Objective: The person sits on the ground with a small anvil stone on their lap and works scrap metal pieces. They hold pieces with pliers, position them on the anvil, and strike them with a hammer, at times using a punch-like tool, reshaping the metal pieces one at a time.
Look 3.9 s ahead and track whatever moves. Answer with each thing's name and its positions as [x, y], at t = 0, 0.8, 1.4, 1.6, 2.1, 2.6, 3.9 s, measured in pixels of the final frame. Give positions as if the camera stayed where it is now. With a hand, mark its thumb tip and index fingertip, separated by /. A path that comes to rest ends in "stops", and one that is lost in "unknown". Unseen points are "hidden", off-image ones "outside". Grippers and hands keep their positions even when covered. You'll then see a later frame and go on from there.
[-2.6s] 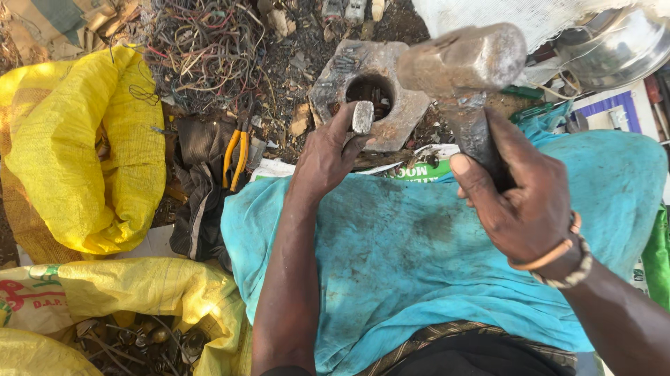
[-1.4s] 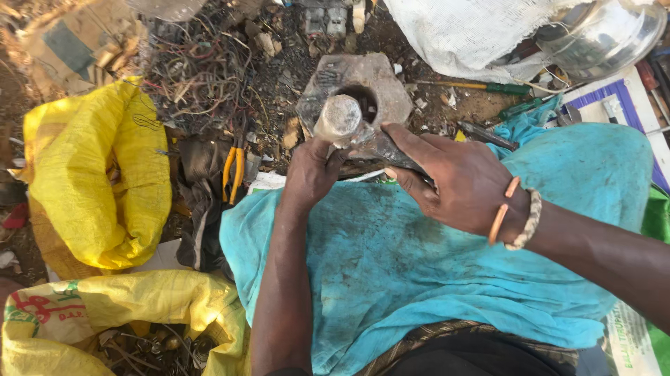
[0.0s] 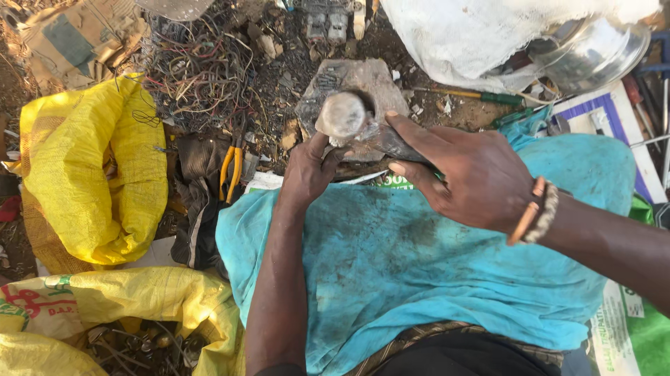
steel-handled hammer: [400, 144] [401, 144] [419, 149] [475, 140] [469, 140] [425, 128] [421, 237]
flat steel chisel: hidden hidden [333, 134] [338, 138] [340, 139] [338, 135] [266, 155]
left hand: [340, 153]/[339, 125] [344, 150]/[339, 119] [340, 150]/[336, 116] [343, 155]/[337, 120] [344, 156]/[338, 121] [344, 152]/[336, 117] [260, 141]/[255, 135]
right hand: [403, 174]/[400, 115] [396, 167]/[394, 118] [415, 171]/[412, 115] [421, 163]/[430, 100] [417, 153]/[429, 86] [412, 163]/[423, 97] [414, 196]/[415, 188]

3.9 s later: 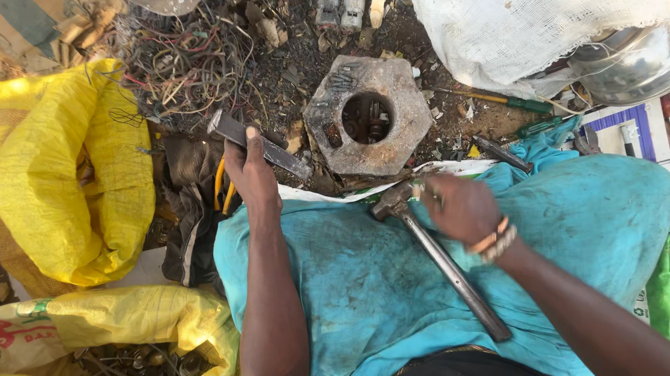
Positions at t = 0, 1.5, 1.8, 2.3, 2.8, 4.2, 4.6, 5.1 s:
flat steel chisel: [262, 145] [297, 114] [269, 151] stops
small scrap metal piece: [418, 190] [428, 181] [420, 175] [430, 172] [440, 169] hidden hidden hidden
left hand: [255, 130]/[249, 121] [305, 119]/[296, 123] [405, 167]/[406, 151] [430, 187]/[433, 172] [422, 187]/[431, 172] [366, 148]/[371, 134] stops
right hand: [419, 193]/[420, 184] [440, 187]/[428, 173] [438, 182]/[431, 171] [449, 180]/[442, 174] [447, 176]/[442, 172] [434, 258]/[435, 218] [424, 242]/[418, 212] [426, 225]/[415, 219]

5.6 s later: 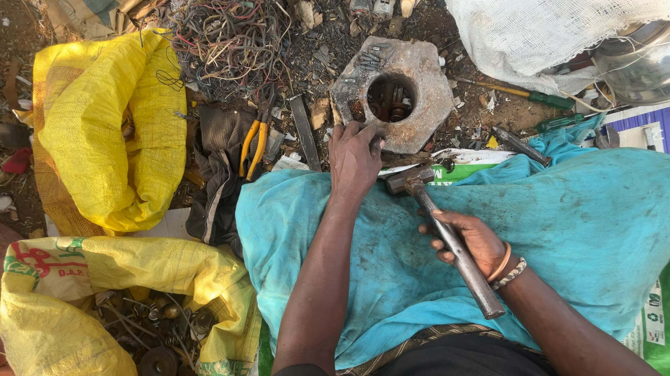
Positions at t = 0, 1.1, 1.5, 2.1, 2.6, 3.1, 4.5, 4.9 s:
steel-handled hammer: [444, 230] [457, 229] [441, 191] [456, 171] [453, 164] [442, 171] [463, 196] [463, 196]
small scrap metal piece: [381, 144] hidden hidden hidden hidden hidden [416, 153] [424, 155]
left hand: [379, 142]/[381, 131] [378, 138]/[380, 130] [346, 119]/[341, 111] [335, 111]/[330, 103] [339, 108]/[334, 100] [338, 108]/[332, 99] [413, 157]/[411, 147] [419, 158]/[413, 142]
right hand: [440, 214]/[427, 214] [447, 235]/[451, 204] [434, 211]/[452, 166] [447, 190]/[470, 143] [447, 184]/[468, 144] [435, 182]/[446, 145] [420, 159]/[421, 148] [431, 161]/[431, 151]

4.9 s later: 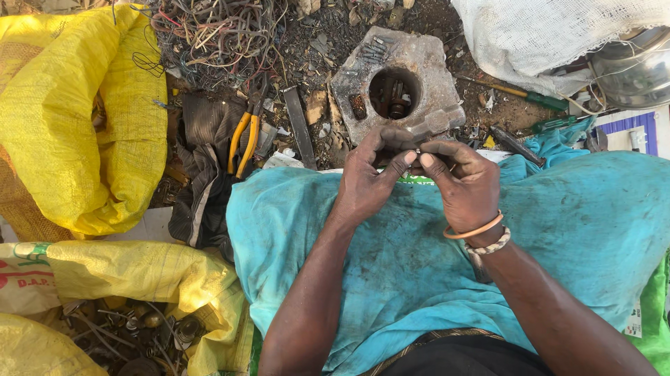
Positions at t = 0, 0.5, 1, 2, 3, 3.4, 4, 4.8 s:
left hand: [413, 156]/[407, 139] [413, 159]/[406, 145] [413, 159]/[407, 146] [412, 163]/[407, 149] [385, 77]/[376, 67] [405, 63]/[393, 55] [363, 90]/[357, 71] [188, 218]/[171, 206]
right hand: [425, 159]/[424, 149] [423, 165]/[423, 153] [421, 167]/[423, 156] [450, 158]/[429, 157] [368, 139]/[349, 113] [429, 106]/[414, 97] [484, 186]/[464, 171] [543, 99]/[526, 97]

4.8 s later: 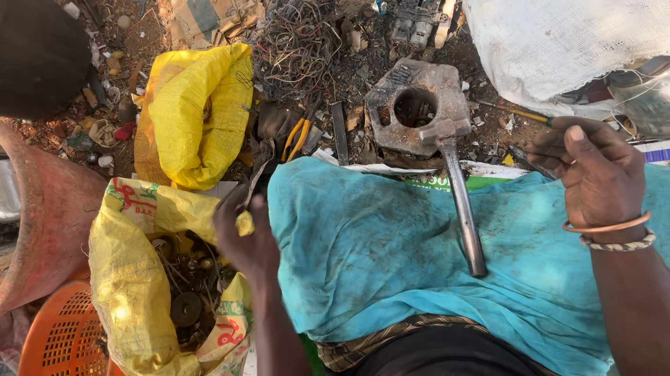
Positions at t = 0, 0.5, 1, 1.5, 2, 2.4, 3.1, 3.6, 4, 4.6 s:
small scrap metal piece: hidden hidden hidden hidden [462, 148] [465, 146] [462, 154] [446, 162] [433, 169] [438, 164]
left hand: [257, 202]/[247, 191] [379, 102]/[379, 95] [386, 106]/[380, 98] [426, 122]/[425, 109] [462, 154]/[457, 139] [462, 154]/[458, 138] [459, 157]/[454, 154] [440, 173]/[441, 161] [430, 168]/[417, 175] [435, 166]/[423, 169]
right hand: [574, 133]/[558, 132] [533, 112]/[524, 110] [483, 143]/[478, 139] [466, 134]/[459, 129] [467, 157]/[467, 145] [470, 154]/[472, 143] [468, 157]/[467, 151] [449, 171]/[441, 178] [441, 185]/[436, 171] [442, 177]/[439, 164]

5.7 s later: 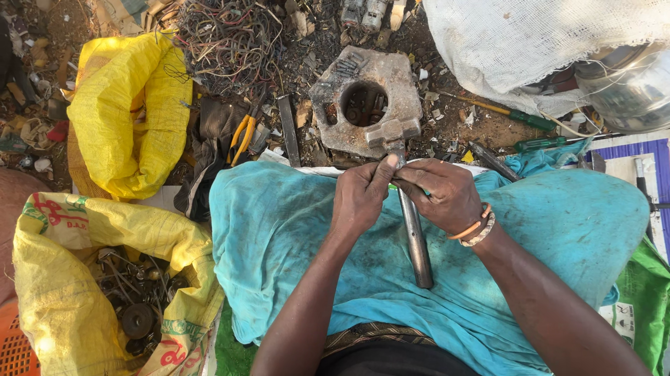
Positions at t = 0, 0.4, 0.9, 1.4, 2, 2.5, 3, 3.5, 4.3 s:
small scrap metal piece: [398, 171] [395, 174] hidden hidden hidden [444, 159] [445, 161] hidden hidden
left hand: [392, 162]/[383, 190] [388, 164]/[376, 175] [387, 156]/[388, 160] [419, 122]/[415, 116] [437, 146]/[434, 122] [433, 167]/[418, 130] [437, 169]/[425, 137] [435, 173]/[434, 157] [384, 138]/[382, 130]
right hand: [399, 184]/[398, 171] [401, 184]/[401, 170] [471, 148]/[452, 146] [391, 138]/[381, 142] [459, 163]/[462, 146] [450, 171]/[459, 153] [452, 168]/[458, 155] [464, 169]/[465, 157] [315, 251]/[310, 222]

